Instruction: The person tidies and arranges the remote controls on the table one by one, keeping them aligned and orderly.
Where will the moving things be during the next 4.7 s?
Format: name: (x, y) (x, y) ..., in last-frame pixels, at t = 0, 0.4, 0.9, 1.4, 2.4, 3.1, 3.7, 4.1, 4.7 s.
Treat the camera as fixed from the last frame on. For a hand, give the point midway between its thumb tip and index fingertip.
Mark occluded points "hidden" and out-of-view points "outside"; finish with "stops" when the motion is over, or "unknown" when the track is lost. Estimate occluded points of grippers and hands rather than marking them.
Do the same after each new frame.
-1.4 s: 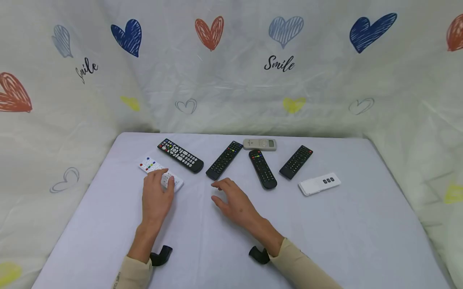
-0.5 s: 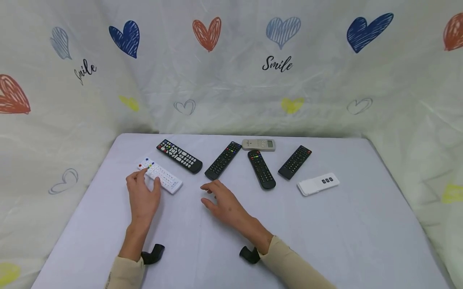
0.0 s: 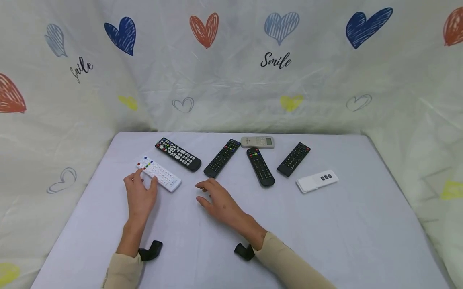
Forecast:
white remote with colored buttons: (159, 173) (159, 173) (159, 173) (159, 173) (159, 173) (161, 175) (168, 181) (170, 186) (169, 191)
left hand: (152, 174) (150, 172) (147, 171) (146, 170) (149, 167) (151, 169) (161, 171) (165, 173) (167, 176)
right hand: (202, 193) (199, 192) (195, 192) (192, 192) (190, 189) (188, 191) (189, 194) (186, 200) (181, 206)

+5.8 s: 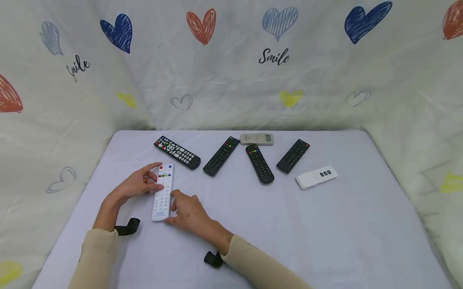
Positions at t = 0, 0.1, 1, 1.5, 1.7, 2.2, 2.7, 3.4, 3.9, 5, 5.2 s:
left hand: (168, 175) (168, 176) (168, 177) (168, 177) (168, 177) (167, 174) (164, 165) (157, 153) (157, 152) (162, 148) (162, 148)
right hand: (173, 209) (173, 210) (168, 213) (167, 213) (167, 213) (169, 208) (182, 189) (193, 175) (195, 171) (197, 166) (198, 166)

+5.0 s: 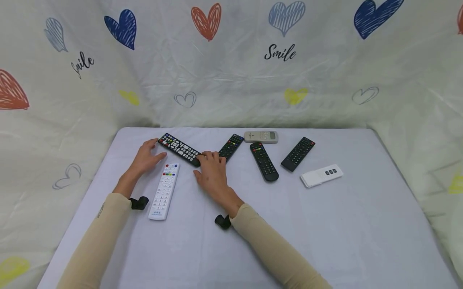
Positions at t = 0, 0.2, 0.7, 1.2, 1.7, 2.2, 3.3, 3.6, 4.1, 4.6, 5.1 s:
black remote with white buttons: (182, 149) (182, 150) (182, 152) (181, 152) (182, 152) (184, 156) (187, 168) (186, 171) (186, 177) (188, 181) (191, 185)
left hand: (166, 145) (166, 146) (165, 146) (165, 147) (168, 144) (171, 144) (181, 149) (183, 151) (186, 156) (190, 160) (196, 163)
right hand: (201, 164) (202, 164) (204, 165) (204, 166) (204, 161) (203, 170) (199, 185) (197, 188) (194, 192) (195, 196) (196, 200)

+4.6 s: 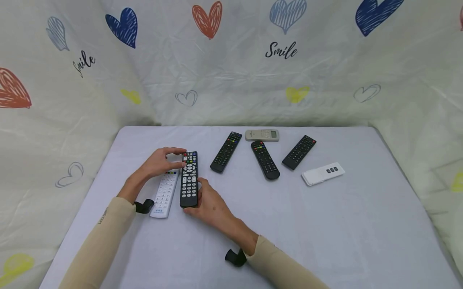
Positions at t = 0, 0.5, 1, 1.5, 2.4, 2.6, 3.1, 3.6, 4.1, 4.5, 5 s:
black remote with white buttons: (190, 179) (193, 184) (193, 187) (192, 189) (194, 189) (193, 189) (193, 190) (193, 191) (197, 193) stops
left hand: (191, 158) (197, 162) (199, 165) (199, 165) (199, 165) (199, 165) (199, 167) (199, 168) (199, 164) (197, 159) (198, 151)
right hand: (196, 194) (197, 198) (197, 201) (197, 203) (199, 203) (198, 203) (196, 205) (196, 206) (198, 202) (205, 191) (220, 172)

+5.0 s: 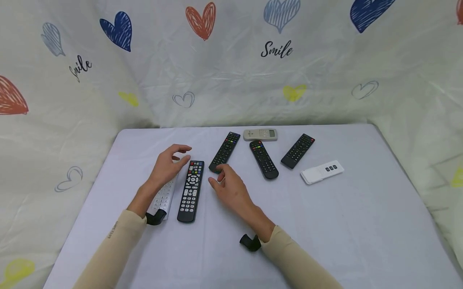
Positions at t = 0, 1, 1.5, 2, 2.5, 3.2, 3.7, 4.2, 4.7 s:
left hand: (195, 152) (210, 163) (214, 167) (217, 169) (220, 169) stops
right hand: (218, 173) (235, 160) (239, 156) (239, 154) (239, 151) (240, 144) (241, 141) stops

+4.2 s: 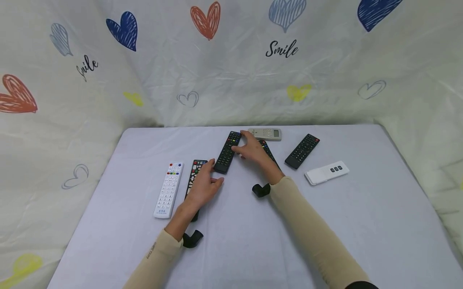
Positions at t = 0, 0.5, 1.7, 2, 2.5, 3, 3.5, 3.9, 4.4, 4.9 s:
long black remote with dark buttons: (227, 152) (227, 152) (228, 155) (227, 156) (230, 158) (231, 160) (231, 163) (231, 167) (231, 170) (230, 175)
left hand: (225, 170) (227, 170) (230, 170) (230, 170) (233, 173) (234, 175) (234, 180) (234, 184) (234, 188) (233, 194)
right hand: (243, 139) (242, 139) (237, 137) (238, 138) (238, 140) (238, 141) (239, 142) (239, 146) (239, 148) (237, 152)

